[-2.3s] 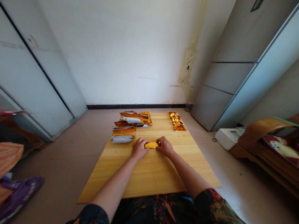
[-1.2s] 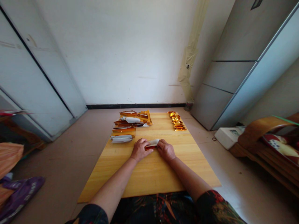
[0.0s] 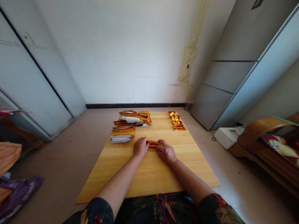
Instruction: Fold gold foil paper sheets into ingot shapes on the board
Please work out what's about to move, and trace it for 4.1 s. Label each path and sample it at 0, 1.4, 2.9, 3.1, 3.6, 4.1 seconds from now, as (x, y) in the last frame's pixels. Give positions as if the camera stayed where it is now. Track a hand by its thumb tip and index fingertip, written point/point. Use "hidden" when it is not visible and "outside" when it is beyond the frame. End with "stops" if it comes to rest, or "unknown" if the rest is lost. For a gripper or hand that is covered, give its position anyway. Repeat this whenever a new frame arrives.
left hand: (148, 143)/(148, 143) (150, 144)/(153, 145) (149, 145)/(152, 143) (149, 145)/(150, 143) (148, 144)/(149, 144) (153, 146)/(155, 146)
right hand: (158, 149)/(156, 151) (161, 146)/(161, 148) (163, 143)/(163, 144) stops

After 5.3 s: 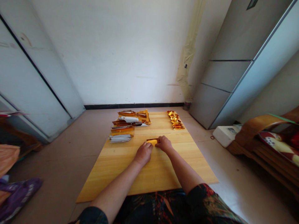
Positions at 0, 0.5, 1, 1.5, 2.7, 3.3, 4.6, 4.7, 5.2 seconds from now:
left hand: (150, 149)/(154, 148) (150, 150)/(154, 149) (150, 149)/(154, 149) (148, 146)/(151, 146) (144, 147)/(146, 145) (149, 144)/(146, 144) (148, 145)/(146, 140) (148, 144)/(146, 138) (146, 146)/(148, 139)
right hand: (156, 145)/(158, 143) (161, 145)/(160, 144) (163, 141)/(161, 141) (157, 144)/(155, 142) (157, 146)/(155, 143) (153, 144)/(155, 141) (159, 139)/(157, 139) (159, 140)/(157, 139) (161, 145)/(158, 144)

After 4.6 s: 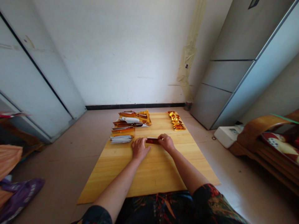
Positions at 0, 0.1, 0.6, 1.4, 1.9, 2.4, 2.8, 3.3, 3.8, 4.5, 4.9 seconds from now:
gold foil paper sheet with white backing: (152, 141) (152, 140) (153, 146) (152, 146) (152, 146) (153, 146) (154, 148) (153, 149) (153, 153) stops
left hand: (148, 145)/(147, 140) (148, 145)/(146, 139) (147, 147)/(149, 140) (147, 147)/(148, 139) (150, 148)/(150, 139) (144, 150)/(148, 146) (145, 151)/(150, 152) (147, 155)/(150, 153) (147, 156)/(151, 153) (149, 158)/(153, 154) (152, 161)/(154, 153)
right hand: (160, 140)/(158, 140) (160, 140)/(158, 140) (162, 146)/(159, 145) (159, 146)/(157, 146) (159, 149)/(156, 146) (164, 148)/(158, 143) (160, 144)/(156, 138) (158, 147)/(155, 141) (156, 150)/(154, 151) (157, 152)/(154, 151) (159, 154)/(157, 153)

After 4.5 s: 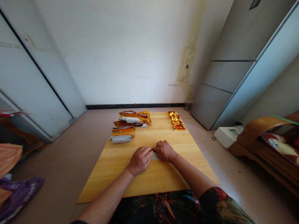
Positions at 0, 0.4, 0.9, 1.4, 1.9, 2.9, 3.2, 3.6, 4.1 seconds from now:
gold foil paper sheet with white backing: (154, 154) (154, 154) (155, 151) (156, 148) (156, 147) stops
left hand: (149, 157)/(153, 154) (151, 161)/(154, 153) (153, 158)/(154, 150) (155, 154)/(157, 150) (155, 152)/(157, 149) (154, 148)/(155, 150) (155, 147)/(155, 149) stops
right hand: (157, 152)/(154, 151) (159, 154)/(157, 153) (161, 153)/(158, 151) (160, 153)/(157, 148) (158, 150)/(158, 149) (159, 146)/(159, 147) stops

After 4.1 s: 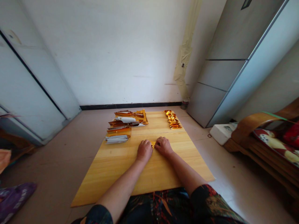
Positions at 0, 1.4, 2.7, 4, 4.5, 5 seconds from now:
left hand: (150, 146)/(151, 147) (149, 148)/(153, 149) (149, 149)/(153, 148) (149, 149)/(153, 149) (146, 148)/(149, 149) (143, 151)/(149, 148)

